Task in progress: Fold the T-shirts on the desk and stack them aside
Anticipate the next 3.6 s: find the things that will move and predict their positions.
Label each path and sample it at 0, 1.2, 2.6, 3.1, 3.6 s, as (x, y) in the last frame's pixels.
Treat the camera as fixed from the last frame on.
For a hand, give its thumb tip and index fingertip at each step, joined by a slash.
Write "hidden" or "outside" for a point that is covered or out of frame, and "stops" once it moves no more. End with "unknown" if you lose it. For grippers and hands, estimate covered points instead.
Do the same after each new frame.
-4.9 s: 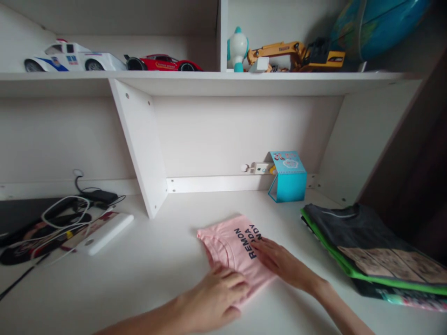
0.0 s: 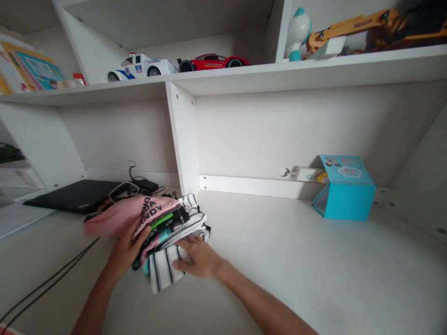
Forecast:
pink T-shirt with black lettering: (127, 216) (141, 216) stops
white T-shirt with black stripes: hidden (187, 252) outside outside (298, 273)
left hand: (149, 229)/(145, 220) (203, 224)/(200, 207) (283, 134)/(262, 144) unknown

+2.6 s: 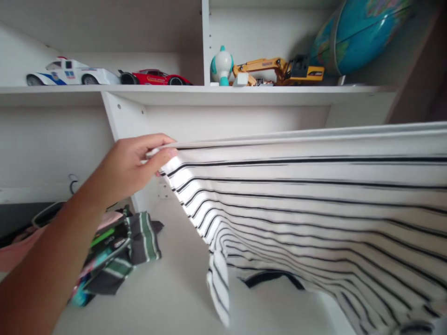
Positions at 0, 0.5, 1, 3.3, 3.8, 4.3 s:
white T-shirt with black stripes: (300, 219) (306, 256) (234, 264) (260, 268) (269, 269) (258, 274)
left hand: (176, 153)/(175, 159) outside unknown

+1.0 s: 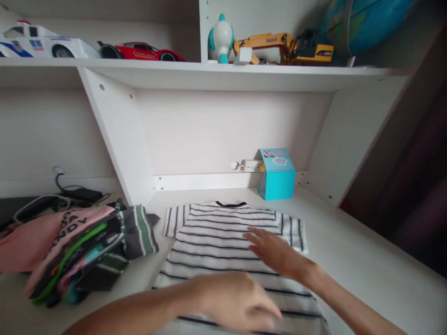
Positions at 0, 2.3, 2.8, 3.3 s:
white T-shirt with black stripes: (234, 256) (259, 258) (268, 259) (257, 263)

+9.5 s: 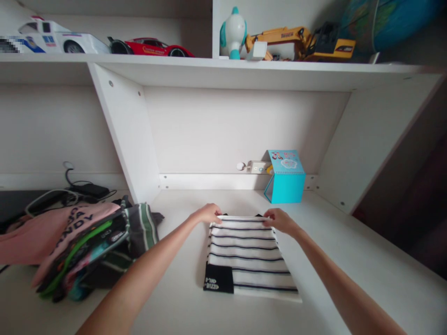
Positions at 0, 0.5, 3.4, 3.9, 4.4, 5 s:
pink T-shirt with black lettering: (56, 233) (56, 233) hidden hidden (220, 289) (214, 313)
white T-shirt with black stripes: (248, 256) (257, 266) (398, 293) stops
left hand: (221, 224)/(220, 220) (224, 308)/(244, 306) unknown
right hand: (261, 218)/(264, 217) (323, 303)/(307, 284) unknown

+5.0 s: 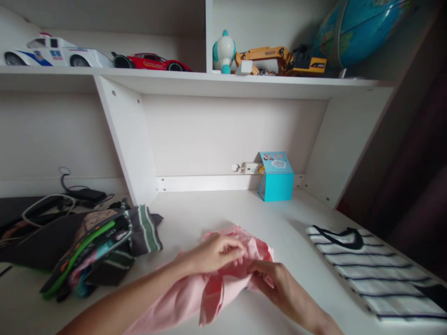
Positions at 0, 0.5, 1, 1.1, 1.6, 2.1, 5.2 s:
pink T-shirt with black lettering: (213, 279) (248, 271) (238, 249) (234, 250) (230, 255) (230, 255) (250, 258)
left hand: (240, 250)/(247, 257) (206, 208)/(199, 211) (168, 183)/(169, 178) (180, 192)/(180, 178) (217, 251)/(214, 229) (222, 234)/(218, 218) (229, 218)/(227, 209)
right hand: (254, 275)/(248, 281) (326, 250)/(325, 247) (315, 179)/(308, 173) (285, 185)/(282, 178) (262, 255)/(255, 234) (260, 237)/(261, 222) (277, 215)/(279, 211)

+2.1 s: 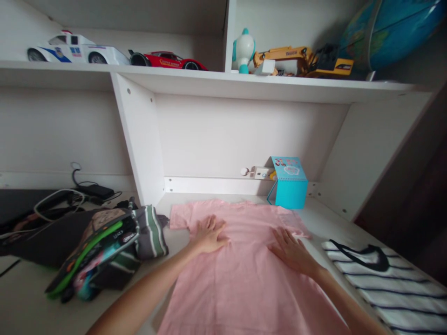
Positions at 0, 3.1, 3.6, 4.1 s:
pink T-shirt with black lettering: (244, 270) (264, 265) (257, 268) (243, 280)
left hand: (231, 241)/(226, 223) (238, 224)/(236, 214) (234, 220)/(236, 208) (226, 210)/(223, 200)
right hand: (271, 247)/(272, 230) (290, 225)/(293, 220) unknown

